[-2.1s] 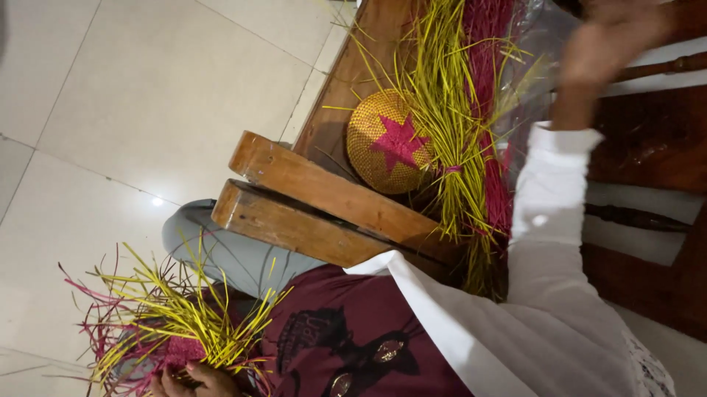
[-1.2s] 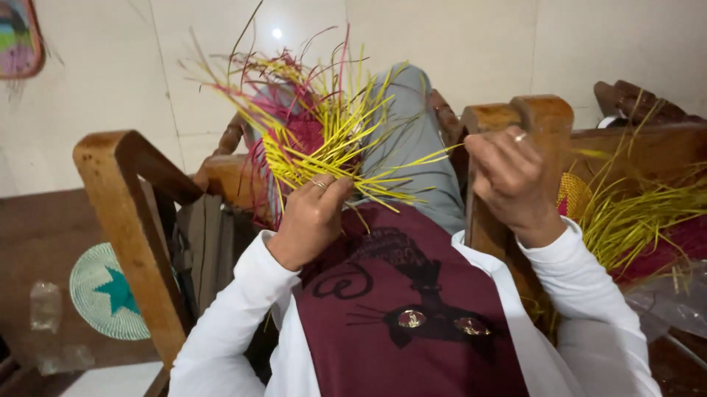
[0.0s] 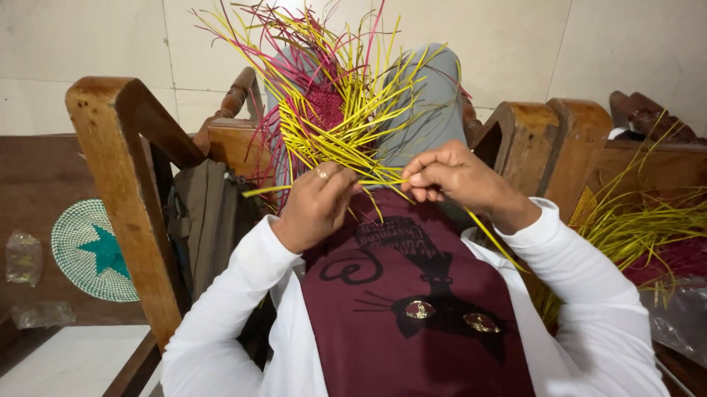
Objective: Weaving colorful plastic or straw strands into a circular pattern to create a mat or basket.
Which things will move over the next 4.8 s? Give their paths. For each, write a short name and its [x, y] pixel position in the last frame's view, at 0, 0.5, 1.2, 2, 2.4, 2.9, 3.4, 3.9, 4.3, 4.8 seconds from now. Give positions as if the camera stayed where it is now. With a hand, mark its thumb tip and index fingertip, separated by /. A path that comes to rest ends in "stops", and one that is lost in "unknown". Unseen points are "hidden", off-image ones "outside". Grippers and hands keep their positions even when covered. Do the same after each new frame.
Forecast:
unfinished yellow and magenta weaving: [326, 112] [326, 112] [326, 112] [326, 112] [326, 112] [318, 116] [317, 121] [319, 106] [325, 100] [323, 98]
single yellow straw strand: [387, 182] [505, 113] [377, 179] [278, 261] [208, 48] [136, 70] [140, 43] [281, 91] [304, 85] hidden
left hand: [356, 185]/[357, 181] [339, 198]/[340, 205] [362, 190]/[369, 190] [268, 181]/[275, 187] [228, 74]/[237, 80] [157, 79]/[179, 85] [96, 55]/[93, 49] [283, 95]/[279, 94] [297, 90]/[289, 93] [292, 99]/[292, 98]
right hand: [413, 181]/[403, 187] [653, 66]/[667, 61] [381, 176]/[377, 173] [577, 28]/[565, 22] [364, 108]/[353, 116] [349, 129]/[342, 136] [366, 105]/[355, 118] [303, 110]/[299, 107] [299, 100]/[299, 104] [294, 102]/[293, 105]

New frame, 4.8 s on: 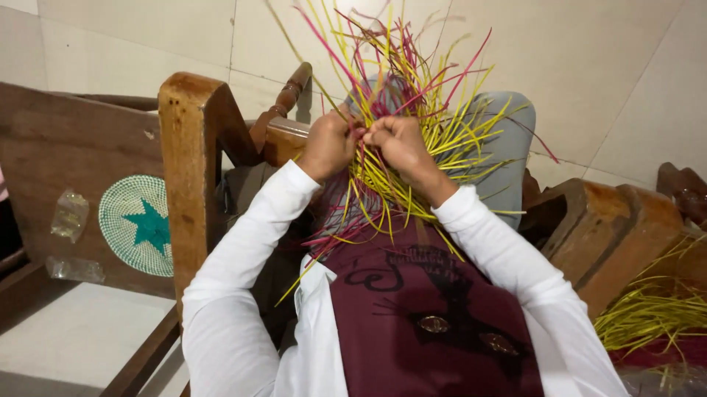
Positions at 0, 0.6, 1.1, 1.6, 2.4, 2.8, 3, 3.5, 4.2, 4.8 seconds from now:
left hand: [363, 130]/[361, 128] [366, 128]/[367, 135] [359, 129]/[361, 133] [357, 127]/[354, 129] [367, 130]/[364, 140] [354, 123]/[347, 125] [360, 126]/[364, 121] [348, 141]/[350, 140] [360, 142]/[361, 141] [359, 137]/[358, 143]
right hand: [365, 135]/[363, 138] [379, 132]/[382, 127] [366, 158]/[364, 161] [356, 155]/[344, 143] [440, 127]/[437, 91] [374, 150]/[370, 141] [374, 153]/[369, 142] [370, 148]/[372, 145] [365, 144]/[370, 145] [364, 162]/[358, 156]

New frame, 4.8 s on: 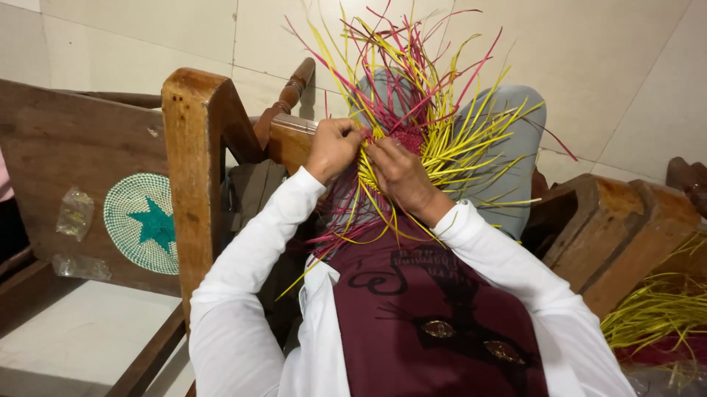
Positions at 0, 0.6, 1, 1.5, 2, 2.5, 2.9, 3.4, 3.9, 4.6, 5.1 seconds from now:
left hand: [365, 133]/[364, 140] [367, 132]/[366, 140] [366, 138]/[366, 144] [370, 136]/[372, 140] [367, 137]/[366, 143] [356, 137]/[358, 145] [362, 136]/[365, 139] [336, 111]/[340, 121] [358, 134]/[363, 138] [353, 143]/[360, 144] [358, 146]/[363, 145]
right hand: [371, 159]/[364, 153] [377, 149]/[375, 152] [382, 143]/[378, 149] [378, 135]/[374, 141] [402, 102]/[383, 89] [376, 159]/[377, 155] [369, 154]/[369, 154] [366, 167]/[371, 159] [368, 139]/[366, 130] [359, 141]/[350, 134] [363, 137]/[351, 138]

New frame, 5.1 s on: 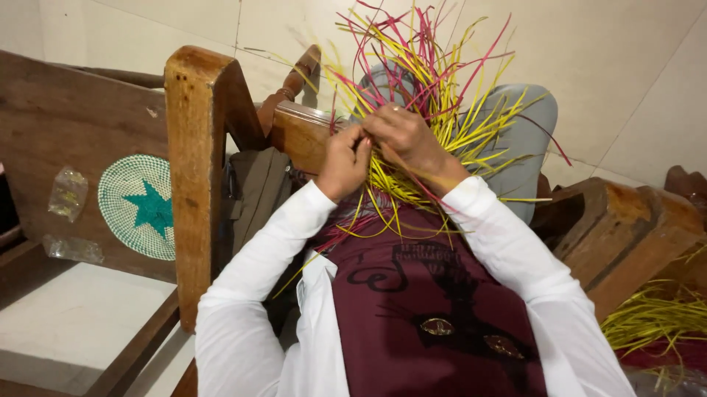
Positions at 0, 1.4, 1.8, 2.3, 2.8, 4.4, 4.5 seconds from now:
unfinished yellow and magenta weaving: [398, 139] [401, 139] [402, 141] [403, 141] [405, 139] [440, 157] [445, 162]
left hand: [367, 137]/[372, 137] [367, 122]/[368, 127] [337, 97]/[342, 106] [362, 129]/[363, 135] [360, 99]/[361, 105] [433, 151]/[421, 147] [436, 158]/[426, 153]
right hand: [373, 128]/[361, 129] [373, 161]/[373, 153] [378, 164]/[375, 154] [383, 161]/[376, 153] [384, 159]/[378, 149] outside outside

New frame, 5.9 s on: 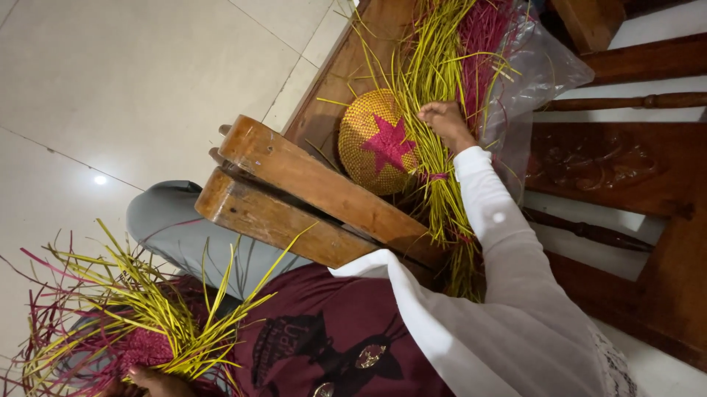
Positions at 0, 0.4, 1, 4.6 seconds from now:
right hand: [420, 114]/[418, 113] [440, 106]/[434, 102] [438, 95]/[441, 84] [393, 75]/[402, 78]

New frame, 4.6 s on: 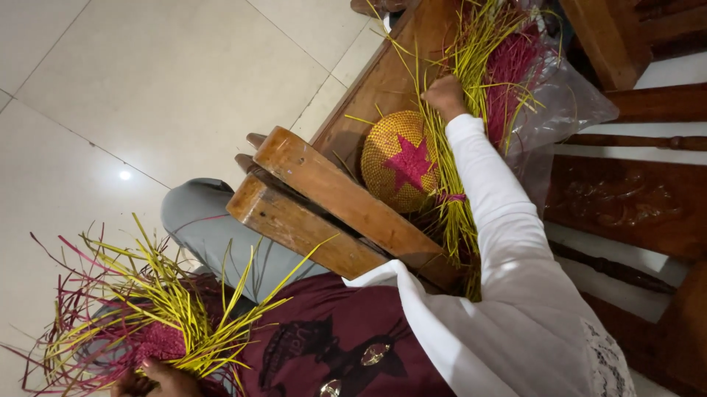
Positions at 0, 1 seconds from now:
unfinished yellow and magenta weaving: [158, 344] [114, 386]
single yellow straw strand: [420, 83] [336, 201]
left hand: [145, 364]/[129, 375] [281, 307]/[265, 288]
right hand: [421, 97]/[430, 100] [284, 269]/[297, 271]

